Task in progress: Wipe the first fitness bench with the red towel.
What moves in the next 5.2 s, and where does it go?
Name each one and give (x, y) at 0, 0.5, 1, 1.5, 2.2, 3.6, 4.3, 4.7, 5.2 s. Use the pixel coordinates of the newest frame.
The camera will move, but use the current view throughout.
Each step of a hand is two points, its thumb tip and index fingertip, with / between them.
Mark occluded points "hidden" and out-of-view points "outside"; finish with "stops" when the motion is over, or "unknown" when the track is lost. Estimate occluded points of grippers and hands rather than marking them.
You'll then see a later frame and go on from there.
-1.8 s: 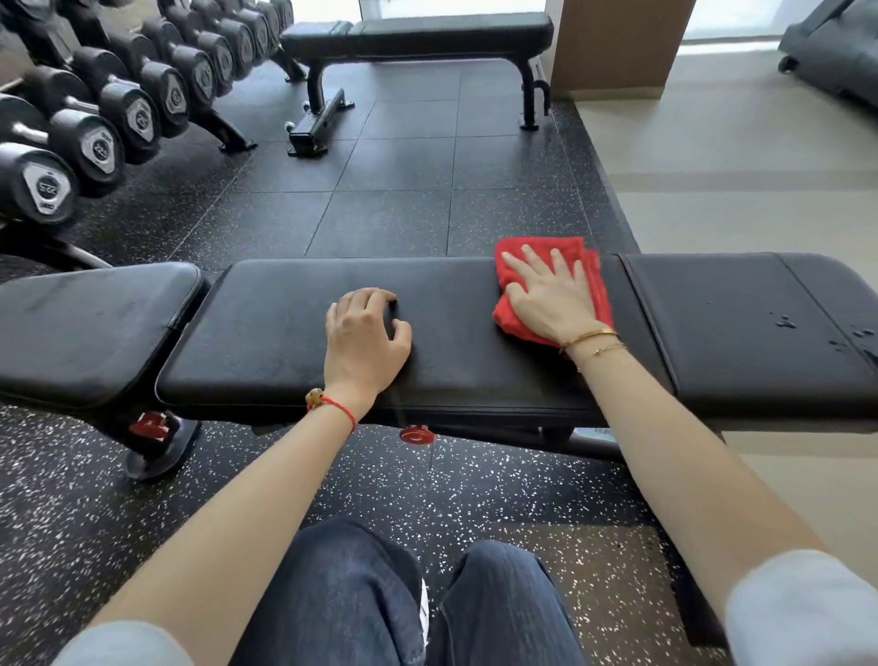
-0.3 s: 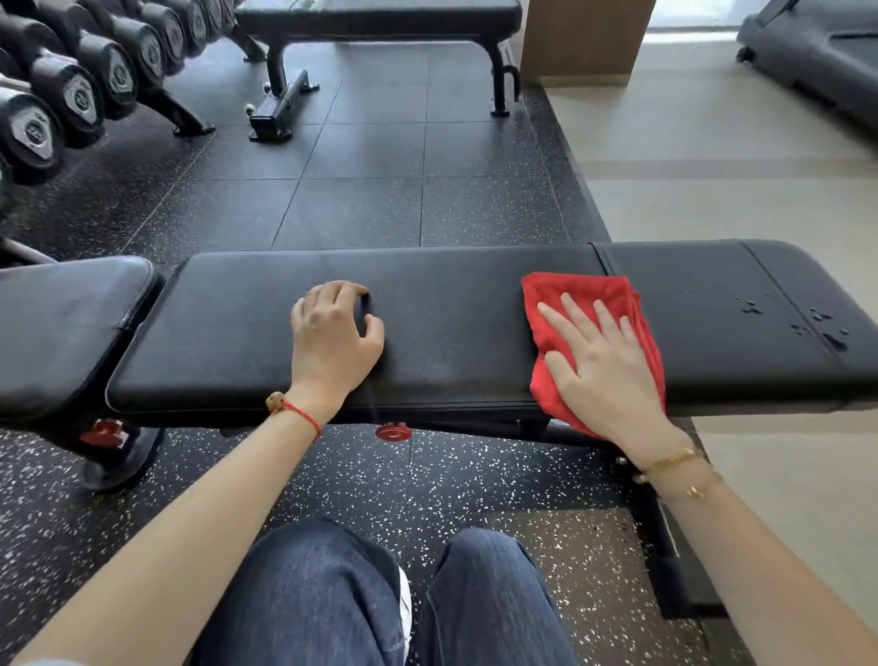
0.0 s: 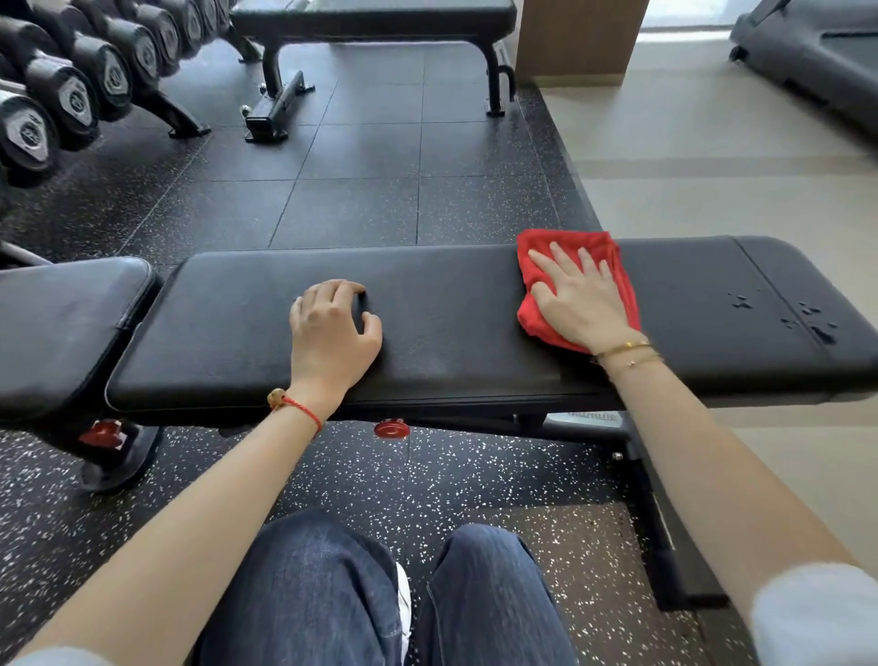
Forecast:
red towel: (576, 288) (574, 292) (487, 327) (497, 274) (556, 282) (636, 311) (671, 326) (742, 322) (717, 290)
left hand: (363, 316)/(360, 295) (365, 316)/(361, 295) (363, 315)/(359, 295) (365, 315)/(360, 295) (365, 315)/(360, 294) (372, 314)/(376, 299) (570, 316)/(571, 289) (609, 319)/(596, 296) (613, 320)/(599, 297)
right hand: (540, 287)/(536, 253) (533, 292)/(534, 255) (452, 344)/(433, 299) (456, 273)/(450, 240) (518, 281)/(509, 247) (599, 307)/(597, 271) (641, 319)/(635, 281) (706, 309)/(711, 275) (682, 283)/(675, 250)

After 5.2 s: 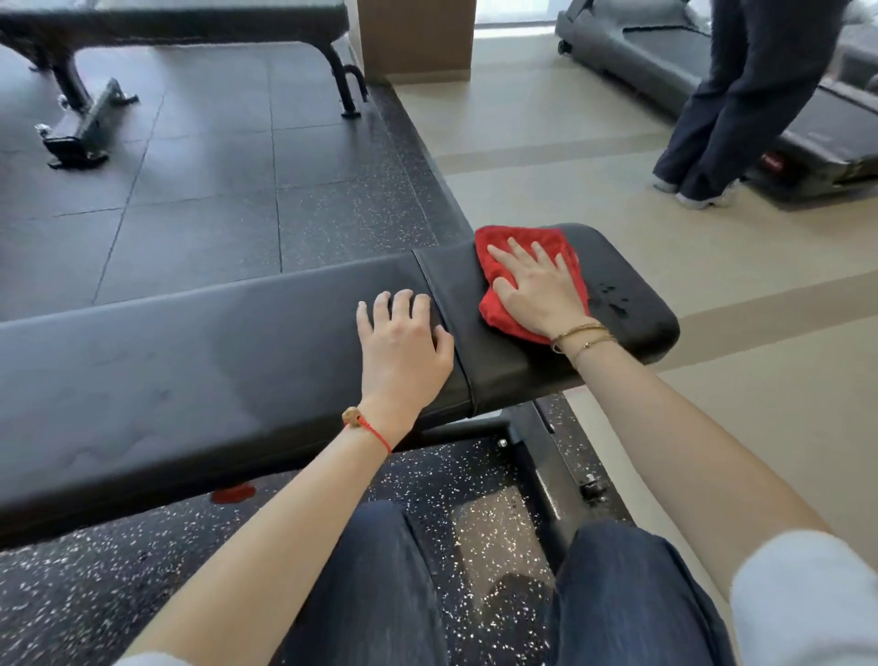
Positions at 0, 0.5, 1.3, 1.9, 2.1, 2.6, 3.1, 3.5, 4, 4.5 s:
red towel: (531, 280) (538, 302) (542, 268) (588, 286) (582, 268) (590, 257) (600, 279) (524, 307) (534, 265) (594, 304)
right hand: (500, 279)/(492, 247) (515, 308)/(495, 272) (516, 275)/(495, 246) (564, 292)/(545, 259) (556, 275)/(539, 242) (565, 260)/(549, 229) (576, 285)/(553, 249) (500, 324)/(469, 291) (506, 270)/(485, 242) (574, 316)/(549, 277)

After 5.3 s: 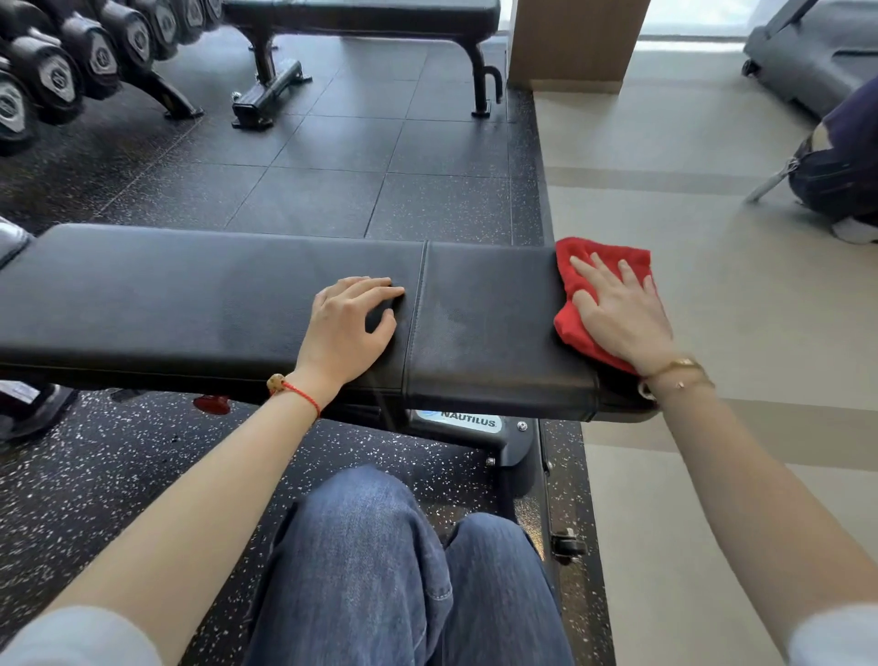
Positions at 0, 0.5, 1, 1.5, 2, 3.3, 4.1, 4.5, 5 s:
red towel: (608, 301) (547, 322) (454, 330) (413, 302) (426, 275) (583, 306) (531, 285) (531, 308) (450, 320)
left hand: (388, 310)/(397, 291) (385, 313)/(393, 292) (317, 308)/(313, 287) (302, 308)/(307, 288) (304, 309)/(308, 289) (405, 313)/(399, 290) (330, 312)/(323, 294) (300, 305)/(292, 282) (291, 309)/(287, 285)
right hand: (580, 294)/(576, 260) (517, 331)/(510, 280) (421, 341)/(399, 300) (376, 315)/(358, 278) (390, 276)/(383, 244) (556, 304)/(553, 265) (486, 288)/(487, 250) (501, 313)/(502, 266) (411, 338)/(398, 292)

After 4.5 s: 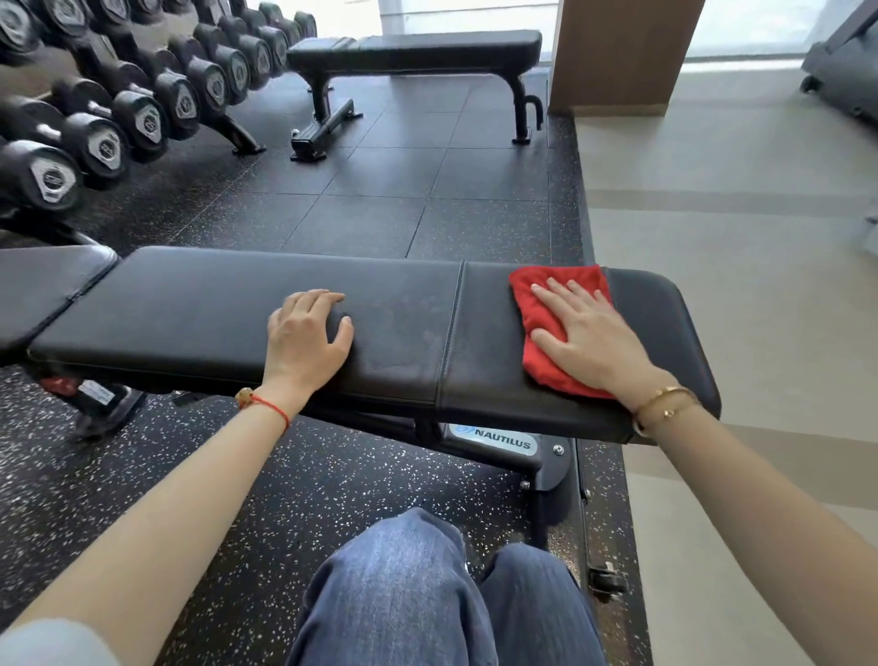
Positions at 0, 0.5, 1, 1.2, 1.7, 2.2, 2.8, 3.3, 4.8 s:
red towel: (567, 327) (485, 337) (425, 319) (450, 344) (404, 325) (414, 296) (476, 309) (592, 323) (519, 335)
left hand: (344, 320)/(337, 298) (336, 324)/(333, 302) (331, 325)/(334, 302) (332, 324)/(334, 302) (331, 324)/(331, 301) (331, 323)/(332, 300) (332, 321)/(333, 302) (425, 324)/(423, 301) (420, 342)/(418, 317)
right hand: (536, 331)/(537, 285) (446, 354)/(435, 309) (385, 325)/(377, 289) (423, 358)/(409, 317) (366, 337)/(355, 303) (377, 298)/(372, 270) (446, 305)/(441, 275) (564, 318)/(561, 283) (522, 329)/(557, 307)

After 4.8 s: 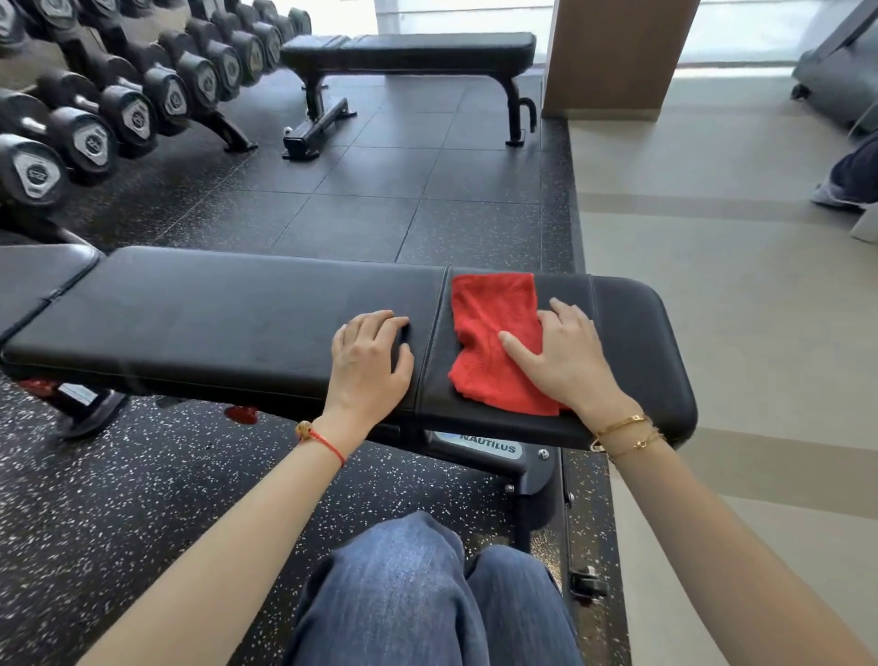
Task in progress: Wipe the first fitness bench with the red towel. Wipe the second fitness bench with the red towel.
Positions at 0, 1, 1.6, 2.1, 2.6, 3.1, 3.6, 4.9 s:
red towel: (501, 342) (495, 255) hidden outside outside outside outside outside
left hand: (401, 347)/(400, 323) (376, 258)/(384, 254) outside outside outside outside outside outside
right hand: (503, 336)/(540, 314) (482, 251)/(508, 236) unknown

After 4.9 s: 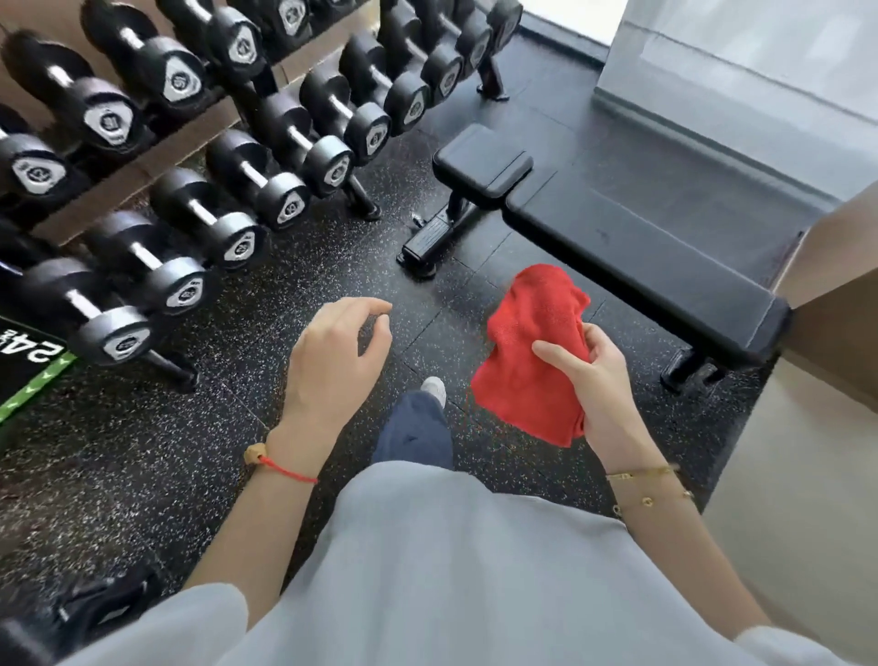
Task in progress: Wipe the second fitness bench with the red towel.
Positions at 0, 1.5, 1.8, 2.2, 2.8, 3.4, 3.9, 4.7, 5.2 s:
red towel: (532, 357) (791, 198) (741, 228) (702, 281) (714, 302) (710, 306) (694, 295) (712, 289) (714, 301)
left hand: (378, 320)/(385, 311) (722, 128)/(728, 123) (695, 183)/(700, 179) (654, 249)/(657, 246) (654, 272)/(658, 268) (647, 274)/(652, 271) (645, 272)/(650, 268) stops
right hand: (531, 347)/(549, 331) (793, 190)/(806, 194) (743, 222)/(754, 226) (704, 275)/(715, 276) (717, 295)/(728, 294) (707, 301)/(721, 289) (675, 292)/(689, 276) (695, 283)/(706, 269) (698, 297)/(708, 282)

